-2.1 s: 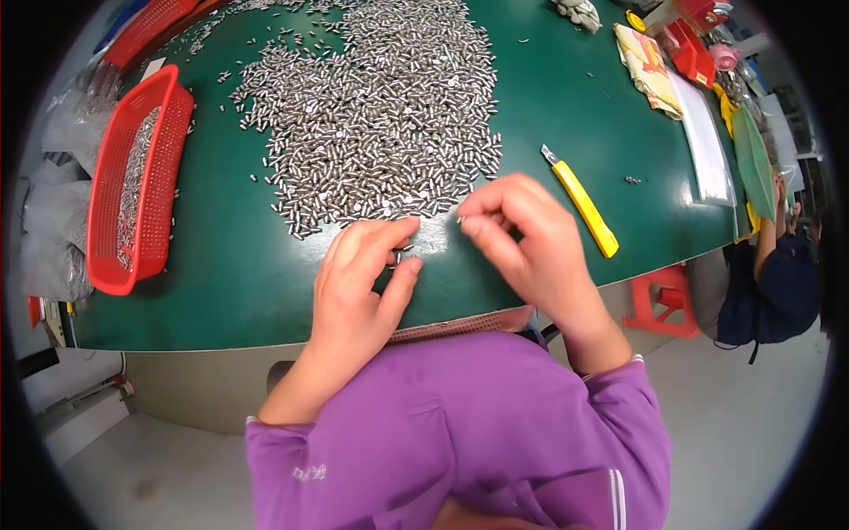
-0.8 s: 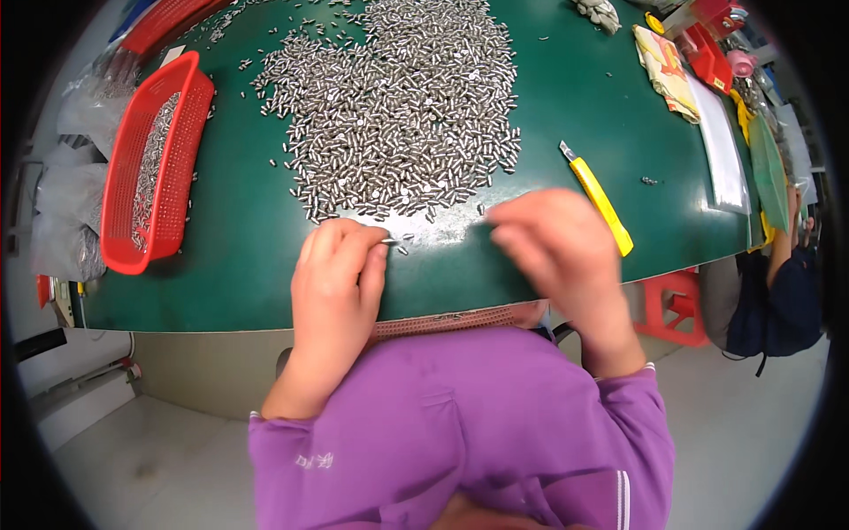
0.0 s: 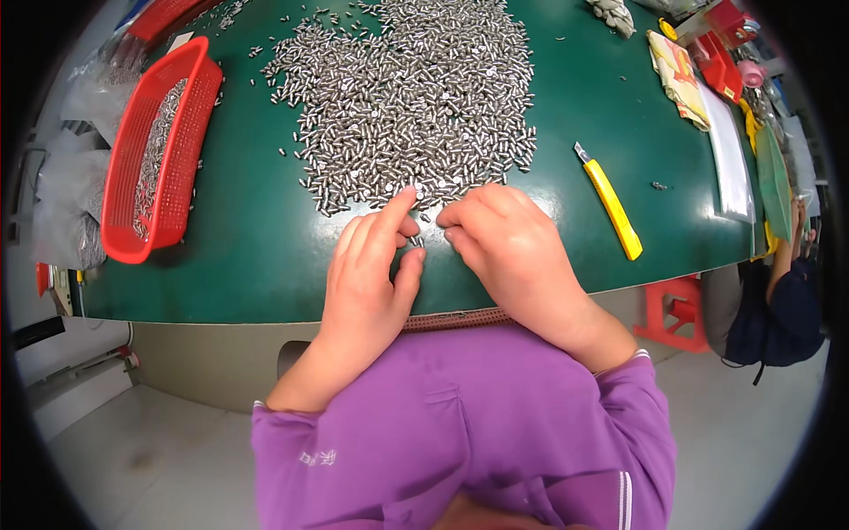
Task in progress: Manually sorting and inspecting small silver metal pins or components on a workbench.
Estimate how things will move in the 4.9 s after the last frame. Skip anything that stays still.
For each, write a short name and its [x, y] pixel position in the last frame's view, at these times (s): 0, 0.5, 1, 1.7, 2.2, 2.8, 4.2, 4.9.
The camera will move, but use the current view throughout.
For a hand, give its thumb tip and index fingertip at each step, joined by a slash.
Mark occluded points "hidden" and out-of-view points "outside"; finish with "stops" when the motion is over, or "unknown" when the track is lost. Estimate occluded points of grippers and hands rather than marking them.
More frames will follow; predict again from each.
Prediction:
small bunch of silver pins: [418, 238] [425, 244] [430, 247] [426, 253] [428, 262] [428, 259] hidden hidden
left hand: [411, 253]/[413, 196] [417, 253]/[426, 183] [408, 257]/[412, 179] [414, 266]/[405, 186] [413, 267]/[410, 194] [414, 268]/[414, 198] [429, 239]/[430, 166] [422, 244]/[430, 173]
right hand: [456, 235]/[450, 221] [460, 254]/[454, 244] [448, 249]/[441, 236] [447, 258]/[444, 244] [446, 268]/[446, 258] [452, 263]/[448, 252] [483, 225]/[479, 208] [460, 243]/[461, 230]

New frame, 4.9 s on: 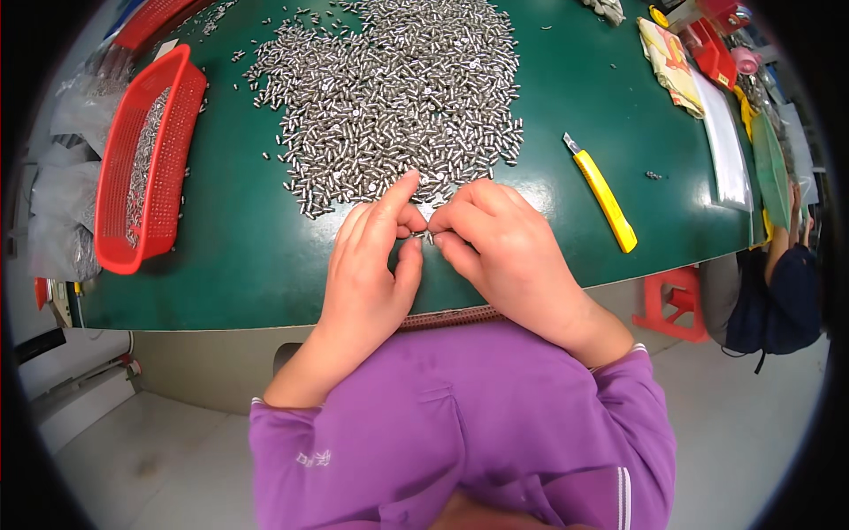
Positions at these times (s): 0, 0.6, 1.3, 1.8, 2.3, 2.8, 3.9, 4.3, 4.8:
left hand: [410, 242]/[414, 171] [400, 247]/[426, 187] [413, 259]/[428, 196] [405, 259]/[413, 180] [416, 259]/[420, 181] [414, 257]/[417, 184] [377, 258]/[356, 176] [394, 247]/[378, 169] [416, 235]/[408, 157]
right hand: [448, 241]/[448, 228] [451, 251]/[453, 233] [446, 260]/[452, 240] [451, 254]/[436, 225] [455, 255]/[436, 191] [447, 252]/[431, 193] [432, 277]/[415, 251] [464, 336]/[441, 316] [456, 224]/[446, 202]

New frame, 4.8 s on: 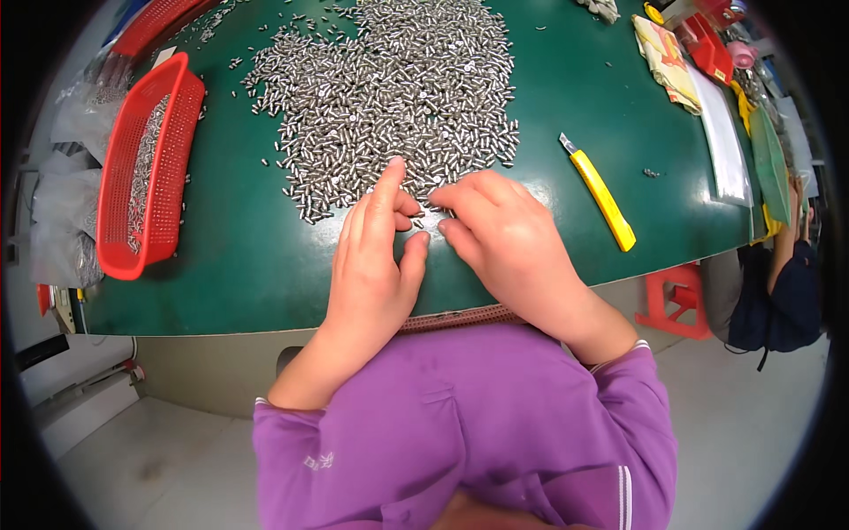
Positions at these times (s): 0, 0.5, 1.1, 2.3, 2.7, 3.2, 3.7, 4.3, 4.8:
small bunch of silver pins: [424, 216] [431, 237] [423, 242] [416, 244] [409, 245] [408, 247] [427, 250] [422, 248] [423, 254]
left hand: [414, 237]/[405, 160] [415, 255]/[416, 177] [408, 254]/[410, 174] [398, 253]/[386, 166] [387, 253]/[371, 172] [392, 260]/[393, 188] [406, 264]/[404, 191] stops
right hand: [454, 226]/[443, 204] [455, 251]/[450, 230] [448, 244]/[443, 232] [431, 256]/[423, 231] [430, 253]/[424, 236] [439, 259]/[437, 242] [446, 268]/[434, 238] [439, 255]/[423, 222] [441, 266]/[424, 232]

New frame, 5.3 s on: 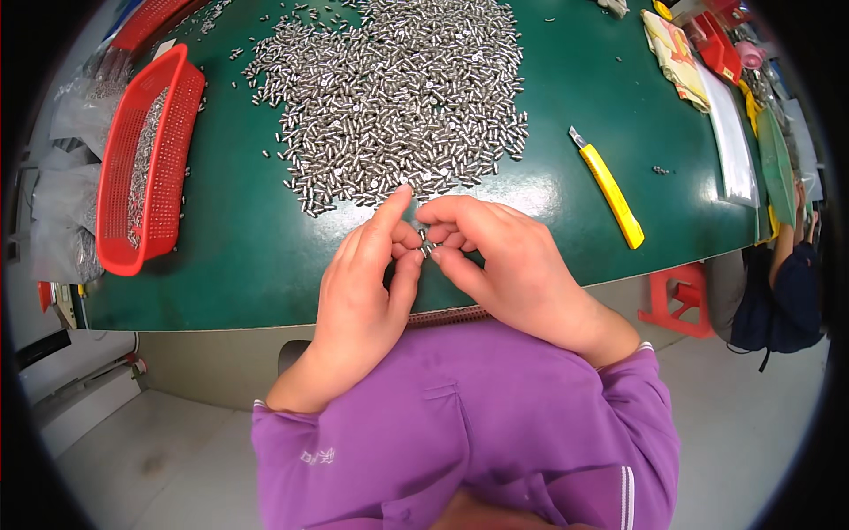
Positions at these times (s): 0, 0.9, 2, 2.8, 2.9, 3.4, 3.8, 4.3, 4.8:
yellow utility knife: [609, 188] [609, 188] [609, 188] [609, 188] [609, 188] [609, 188] [609, 188] [606, 181] [504, 315]
left hand: [413, 258]/[407, 184] [410, 265]/[419, 197] [412, 268]/[414, 198] [411, 267]/[416, 197] [411, 267]/[415, 193] [400, 269]/[373, 177] [401, 223]/[406, 142] [410, 236]/[411, 163] [407, 246]/[412, 176]
right hand: [444, 253]/[430, 217] [443, 263]/[424, 226] [439, 266]/[424, 228] [442, 270]/[421, 226] [445, 272]/[423, 228] [432, 276]/[425, 248] [451, 329]/[441, 312] [599, 203]/[615, 173] [505, 330]/[501, 287]

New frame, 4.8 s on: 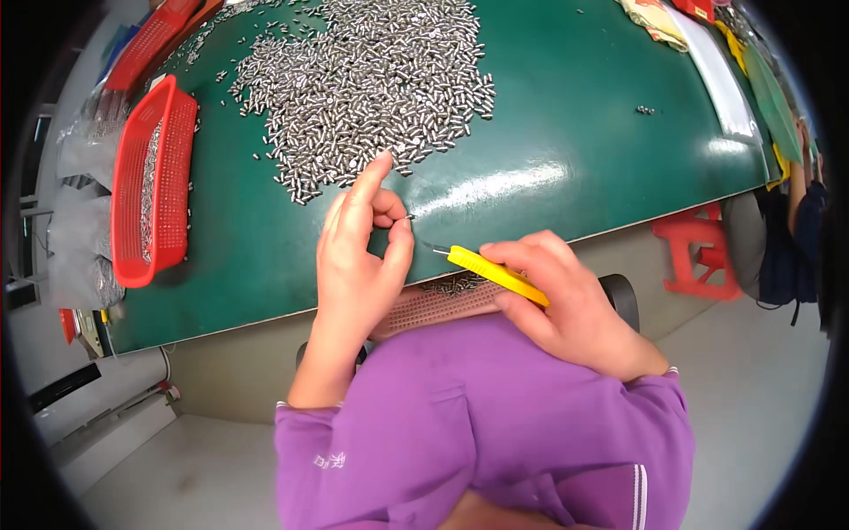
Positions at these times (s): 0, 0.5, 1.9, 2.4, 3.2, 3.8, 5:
yellow utility knife: [496, 274] [459, 248] [577, 121] [596, 147] stops
small silver pin: [409, 217] [419, 229] [383, 225] [385, 224] hidden hidden hidden
left hand: [396, 224]/[385, 152] [407, 235]/[394, 160] [372, 229]/[353, 176] [376, 233]/[352, 180] [398, 197]/[368, 130] [413, 219]/[397, 144] [408, 229]/[397, 150]
right hand: [505, 294]/[491, 247] [487, 294]/[462, 236] [578, 160]/[558, 115] [482, 175]/[460, 149] [460, 164]/[445, 126] [464, 208]/[452, 188] [447, 221]/[442, 205]

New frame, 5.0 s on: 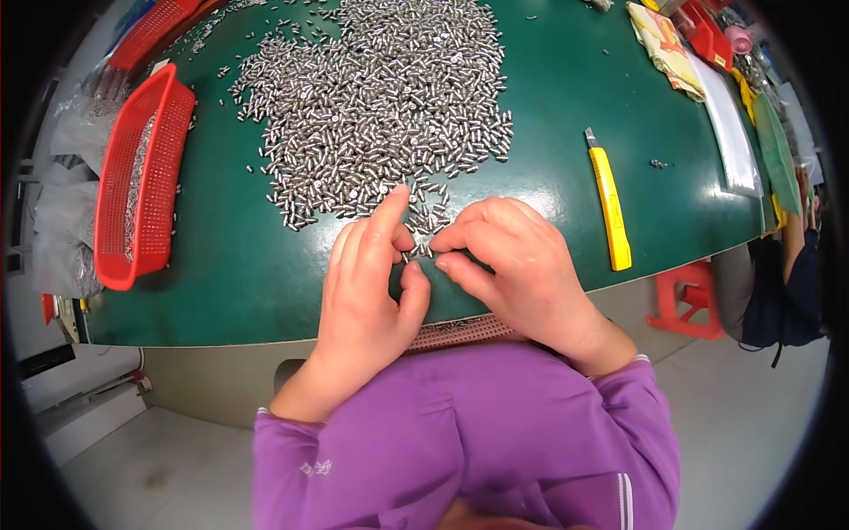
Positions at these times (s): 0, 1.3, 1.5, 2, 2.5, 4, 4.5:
left hand: [406, 266]/[406, 185] [416, 264]/[416, 188] [411, 263]/[414, 187] [416, 259]/[412, 191] [415, 262]/[416, 199] [402, 262]/[405, 198] [382, 261]/[375, 189]

